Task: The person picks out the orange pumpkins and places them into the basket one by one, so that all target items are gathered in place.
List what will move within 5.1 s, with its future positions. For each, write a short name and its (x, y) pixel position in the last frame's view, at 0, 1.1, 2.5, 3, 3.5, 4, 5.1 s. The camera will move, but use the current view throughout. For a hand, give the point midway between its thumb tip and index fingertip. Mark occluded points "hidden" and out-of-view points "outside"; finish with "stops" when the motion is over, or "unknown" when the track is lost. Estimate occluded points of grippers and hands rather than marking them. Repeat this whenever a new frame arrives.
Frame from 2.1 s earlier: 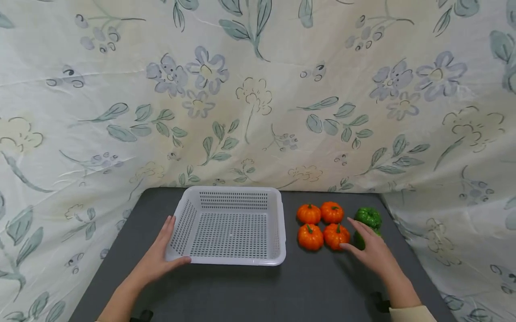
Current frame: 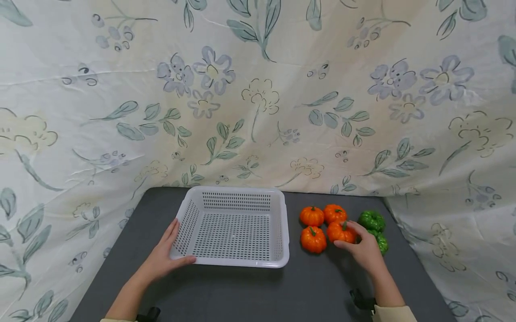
small orange pumpkin: (342, 233) (326, 223) (296, 213) (284, 211) (272, 209) (258, 209) (238, 201)
right hand: (342, 232) (328, 222) (296, 213) (285, 210) (271, 208) (257, 208) (235, 203)

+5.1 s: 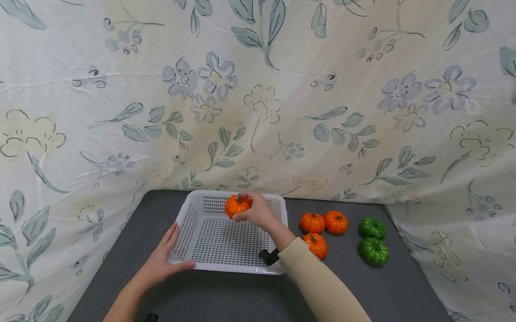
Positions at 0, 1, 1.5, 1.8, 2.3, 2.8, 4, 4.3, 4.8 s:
small orange pumpkin: (239, 207) (219, 220) (220, 223) stops
right hand: (236, 208) (218, 220) (219, 222) (218, 224) (221, 213) (225, 203) (269, 201) (281, 201) (303, 201)

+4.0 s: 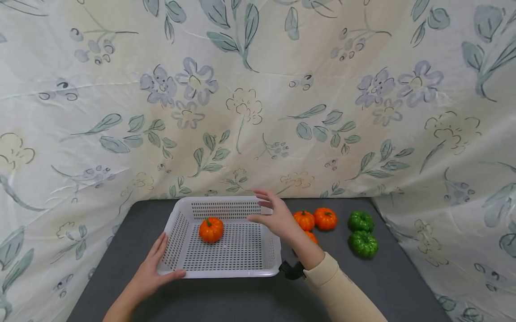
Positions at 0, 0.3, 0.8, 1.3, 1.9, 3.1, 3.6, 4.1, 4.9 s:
right hand: (252, 203) (265, 203) (288, 202) (311, 202) (326, 203) (328, 212) (324, 217) (327, 213) (325, 206)

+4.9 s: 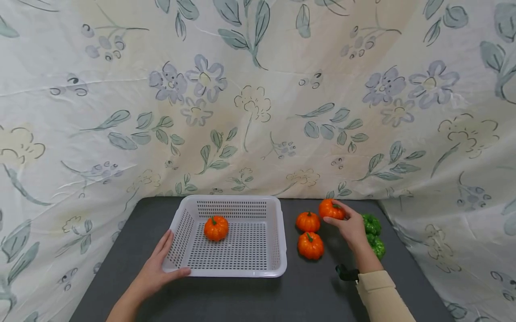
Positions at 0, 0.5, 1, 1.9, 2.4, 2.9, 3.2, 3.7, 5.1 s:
small orange pumpkin: (331, 210) (323, 206) (310, 205) (281, 205) (265, 204) (250, 205) (243, 210) (240, 218) (236, 227)
right hand: (332, 208) (322, 204) (309, 206) (279, 204) (263, 204) (247, 207) (240, 212) (237, 221) (237, 215)

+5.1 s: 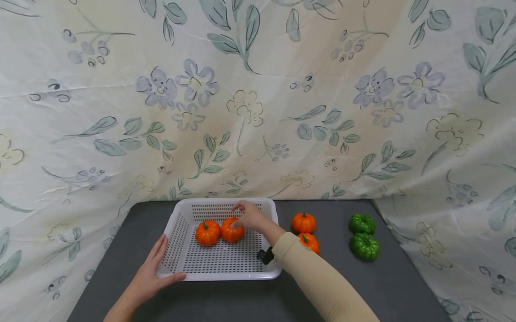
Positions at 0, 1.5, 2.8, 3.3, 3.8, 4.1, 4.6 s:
small orange pumpkin: (308, 243) (308, 243) (308, 243) (302, 249) (302, 248) (300, 244) (291, 238)
right hand: (233, 220) (245, 211) (305, 236) (306, 248) (304, 249) (303, 245) (295, 240)

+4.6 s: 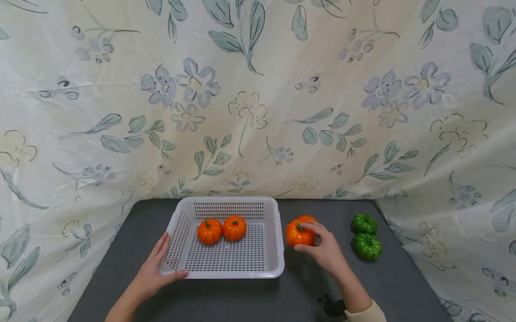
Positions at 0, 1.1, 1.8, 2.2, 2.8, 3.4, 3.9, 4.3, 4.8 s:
small orange pumpkin: (301, 234) (265, 240) (237, 246) (221, 246) (206, 251) (204, 259) (205, 260) stops
right hand: (299, 235) (263, 241) (234, 248) (218, 249) (203, 253) (201, 264) (201, 263) (203, 254) (210, 243)

